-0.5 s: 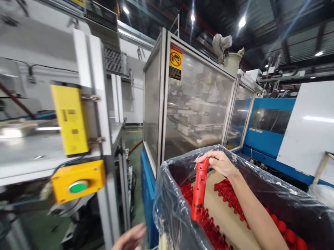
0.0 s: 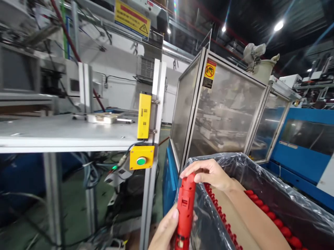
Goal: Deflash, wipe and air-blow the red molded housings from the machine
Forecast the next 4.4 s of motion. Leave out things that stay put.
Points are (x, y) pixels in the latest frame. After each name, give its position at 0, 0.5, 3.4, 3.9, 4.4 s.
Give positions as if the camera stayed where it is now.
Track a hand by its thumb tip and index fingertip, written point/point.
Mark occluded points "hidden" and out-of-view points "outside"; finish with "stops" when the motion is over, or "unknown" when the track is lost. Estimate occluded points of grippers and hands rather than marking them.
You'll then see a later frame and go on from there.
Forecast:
plain red molded housing: (186, 210) (169, 229) (78, 122) (78, 122) hidden
left hand: (178, 209)/(187, 201) (167, 221)/(178, 210) outside unknown
right hand: (192, 182)/(185, 176) (169, 183)/(165, 179) unknown

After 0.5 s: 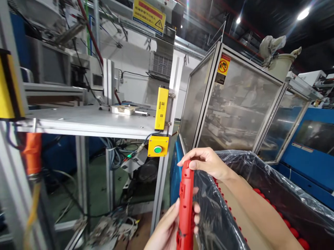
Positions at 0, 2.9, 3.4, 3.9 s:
plain red molded housing: (186, 205) (105, 111) (105, 111) hidden
left hand: (183, 199)/(191, 192) outside unknown

